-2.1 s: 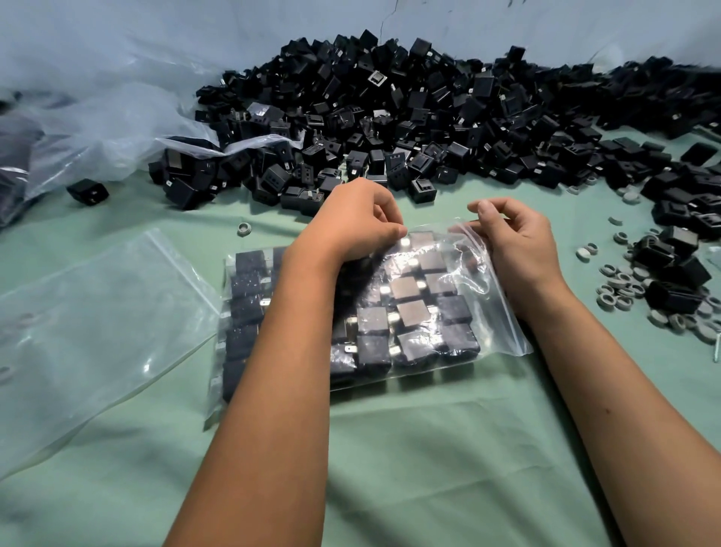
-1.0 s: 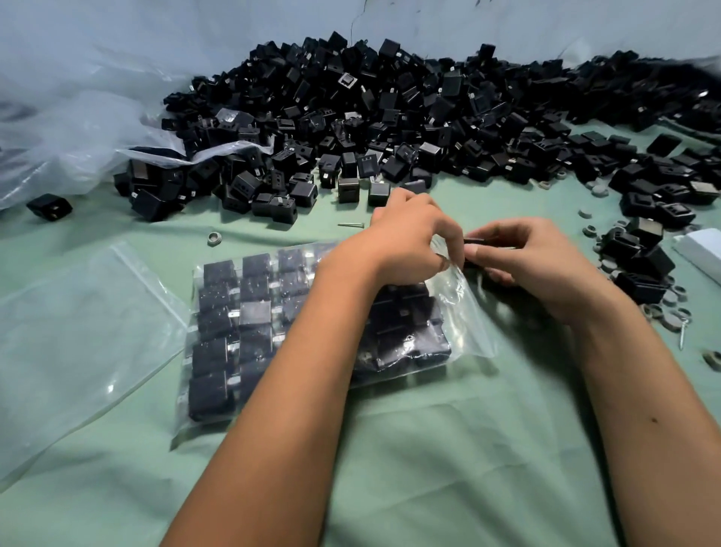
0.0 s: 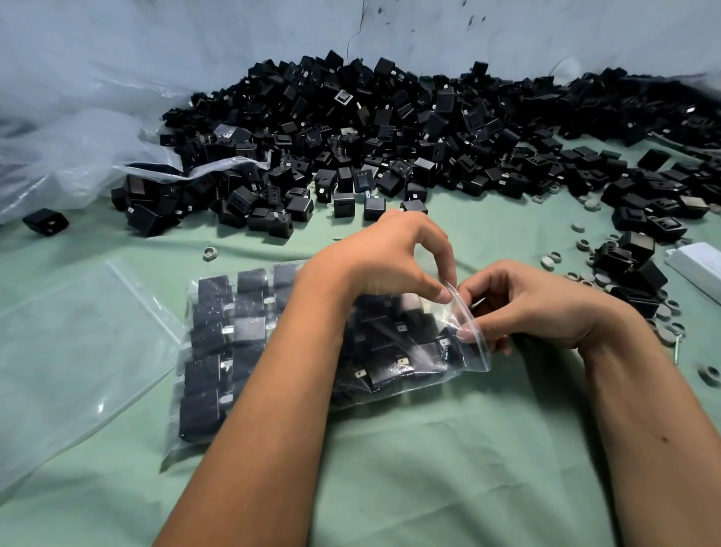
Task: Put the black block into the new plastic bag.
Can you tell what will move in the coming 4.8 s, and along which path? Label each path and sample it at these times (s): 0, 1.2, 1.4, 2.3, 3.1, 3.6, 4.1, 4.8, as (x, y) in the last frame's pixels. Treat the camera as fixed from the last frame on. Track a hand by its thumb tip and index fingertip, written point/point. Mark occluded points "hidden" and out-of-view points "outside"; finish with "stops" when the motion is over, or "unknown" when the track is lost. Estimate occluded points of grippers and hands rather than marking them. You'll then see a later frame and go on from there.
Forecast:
black block: (413, 208) (413, 208) (413, 208) (420, 205) (466, 295) (441, 319) stops
left hand: (454, 298)/(456, 282) (436, 278)/(428, 253) (440, 336)/(424, 319) (425, 264)/(448, 254) (434, 265)/(446, 261) (436, 261)/(447, 260) (435, 263)/(445, 260) (411, 275)/(431, 271)
right hand: (456, 337)/(458, 333) (445, 341)/(441, 335) (450, 341)/(441, 336) (431, 226)/(413, 200) (451, 322)/(437, 298) (441, 318)/(428, 305) (438, 296)/(440, 304) (382, 209)/(364, 198)

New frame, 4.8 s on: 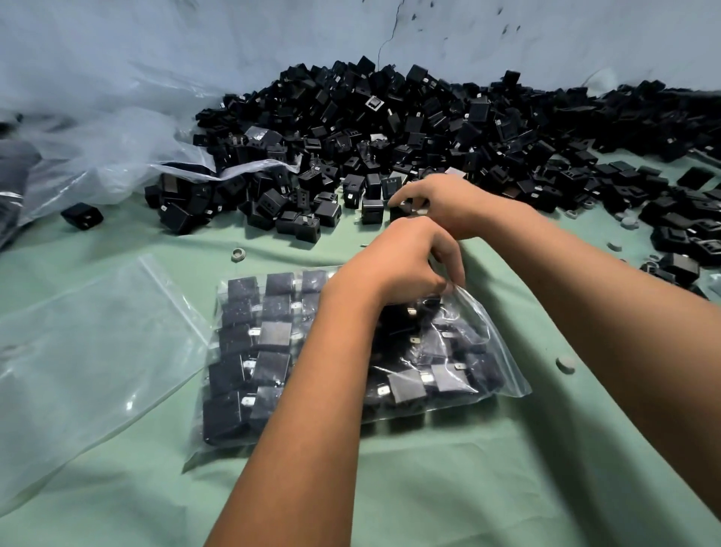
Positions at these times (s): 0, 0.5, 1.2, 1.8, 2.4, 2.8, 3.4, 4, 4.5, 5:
black block: (402, 209) (481, 275) (469, 306) (459, 311) stops
black block: (449, 203) (449, 203) (449, 203) (449, 203) (449, 210) (473, 215) (473, 227) (491, 261) (486, 283) (461, 288)
left hand: (441, 287)/(462, 285) (458, 286)/(469, 279) (466, 281)/(478, 271) (465, 282)/(477, 270) (460, 281)/(473, 273) (460, 281)/(472, 272) (458, 281)/(472, 272) (460, 281)/(473, 272) (469, 277)/(480, 263) (471, 271)/(477, 257)
right hand: (411, 218)/(392, 205) (479, 288)/(473, 261) (469, 304)/(457, 298) (468, 265)/(458, 284) (444, 226)/(430, 206) (454, 239)/(451, 216) (445, 245)/(448, 225) (464, 259)/(487, 250) (470, 258)/(458, 266) (454, 268)/(456, 272)

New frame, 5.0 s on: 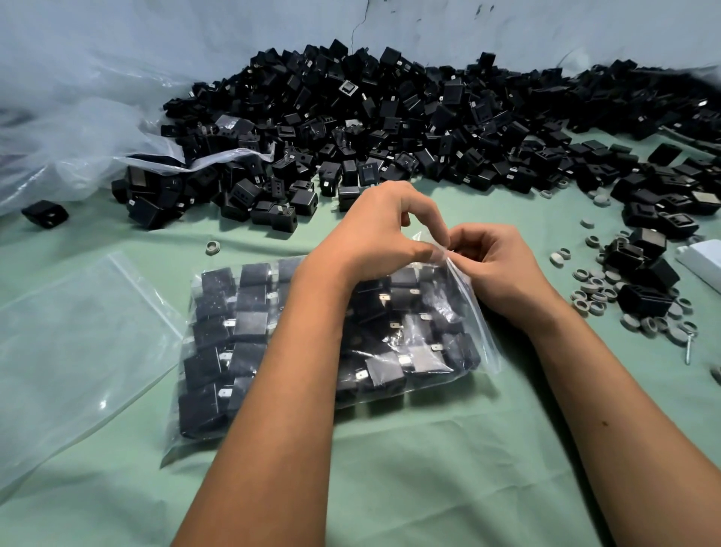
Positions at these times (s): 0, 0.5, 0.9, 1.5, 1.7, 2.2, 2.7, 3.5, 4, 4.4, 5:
black block: (348, 197) (348, 197) (348, 197) (348, 197) (345, 190) (473, 216) (465, 241) (468, 250) (460, 254) (439, 253) (438, 253)
left hand: (446, 253)/(451, 239) (403, 255)/(395, 248) (404, 266)/(395, 255) (397, 254)/(389, 253) (390, 256)/(387, 252) (405, 247)/(410, 235) (425, 249)/(456, 247) (439, 241)/(450, 240) (433, 244)/(449, 242) (382, 226)/(396, 220) (418, 236)/(424, 233)
right hand: (431, 251)/(433, 256) (423, 260)/(424, 255) (422, 260)/(431, 256) (425, 191)/(421, 192) (362, 195)/(332, 180) (469, 225)/(465, 204) (447, 245)/(454, 212) (428, 255)/(432, 241) (428, 255)/(435, 229) (432, 253)/(441, 227) (430, 247)/(441, 232)

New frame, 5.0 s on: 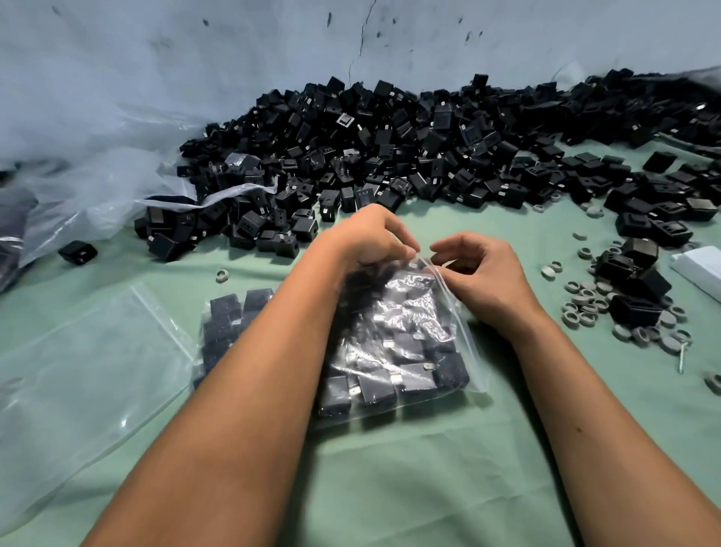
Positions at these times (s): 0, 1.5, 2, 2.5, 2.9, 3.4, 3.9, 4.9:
black block: (366, 197) (366, 197) (366, 197) (352, 204) (472, 210) (450, 257) (430, 285) hidden
left hand: (411, 257)/(415, 254) (376, 270)/(369, 270) (352, 276)/(347, 270) (341, 267)/(338, 265) (392, 252)/(398, 249) (427, 273)/(447, 275) (424, 265)/(432, 257) (422, 267)/(432, 258)
right hand: (421, 268)/(431, 252) (424, 265)/(427, 257) (443, 244)/(440, 240) (358, 217)/(341, 192) (450, 211)/(457, 197) (449, 248)/(452, 253) (429, 274)/(429, 275) (421, 233)/(415, 195)

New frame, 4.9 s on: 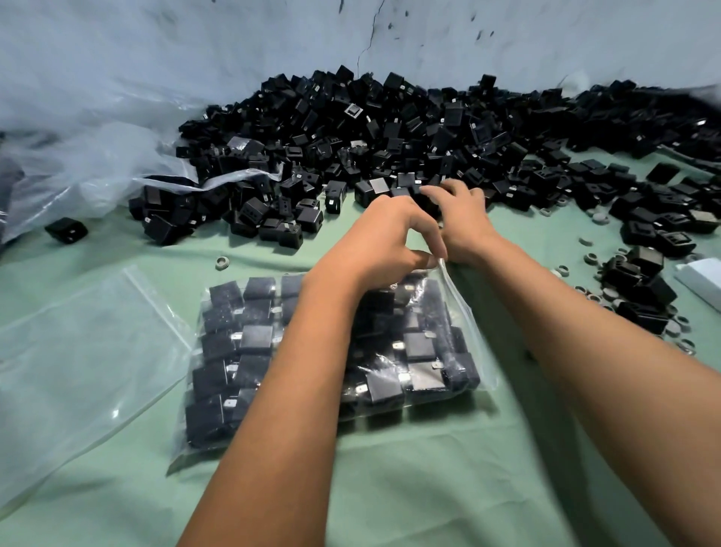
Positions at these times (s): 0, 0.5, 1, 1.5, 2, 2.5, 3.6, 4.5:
black block: (429, 205) (462, 254) (449, 269) (429, 287) hidden hidden hidden hidden
black block: hidden (419, 195) (419, 195) (419, 195) (419, 195) (409, 195) (441, 278) hidden
left hand: (434, 263)/(444, 255) (436, 265)/(447, 258) (435, 261)/(447, 251) (434, 260)/(442, 249) (429, 262)/(437, 251) (417, 269)/(428, 258) (432, 256)/(439, 243) (427, 260)/(436, 247)
right hand: (428, 230)/(424, 192) (461, 269)/(451, 244) (439, 284)/(440, 259) (430, 284)/(432, 266) (464, 240)/(448, 225) (398, 225)/(387, 198) (438, 270)/(441, 268) (444, 232)/(433, 208)

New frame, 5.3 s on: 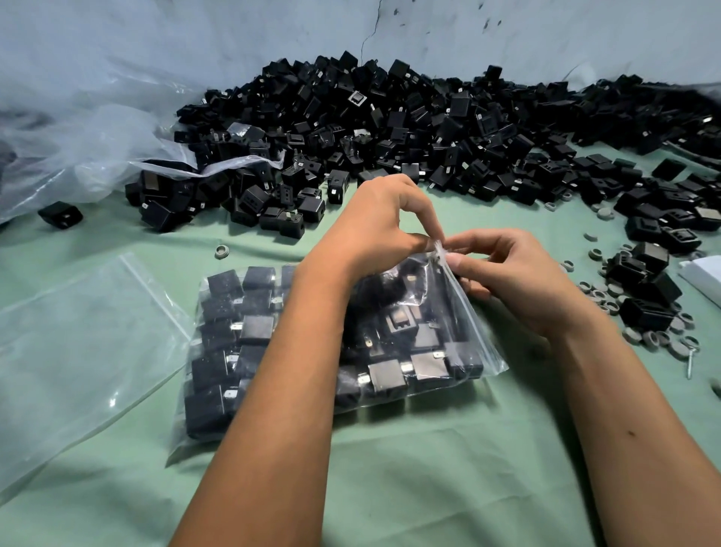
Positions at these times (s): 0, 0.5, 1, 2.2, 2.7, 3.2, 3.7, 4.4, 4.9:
clear zip bag filled with black blocks: (338, 342) (337, 341) (337, 340) (344, 337) (343, 337) (332, 338) (332, 343) (337, 336) (351, 332)
black block: (448, 264) (415, 289) hidden hidden hidden hidden hidden hidden hidden
black block: (337, 186) (337, 186) (337, 186) (327, 209) (464, 223) (463, 260) (446, 275) hidden hidden
black block: hidden hidden hidden (298, 224) (343, 227) stops
left hand: (435, 247)/(444, 235) (430, 244)/(441, 232) (427, 243)/(439, 231) (296, 224)/(294, 211) (383, 302)/(379, 262) (387, 254)/(389, 244) (425, 259)/(433, 246) (430, 237)/(437, 223) (306, 196)/(311, 195)
right hand: (443, 261)/(437, 252) (450, 251)/(444, 253) (442, 264)/(436, 258) (322, 235)/(321, 204) (474, 224)/(455, 211) (446, 281)/(445, 252) (437, 294)/(432, 265) (455, 250)/(446, 239) (448, 195)/(445, 199)

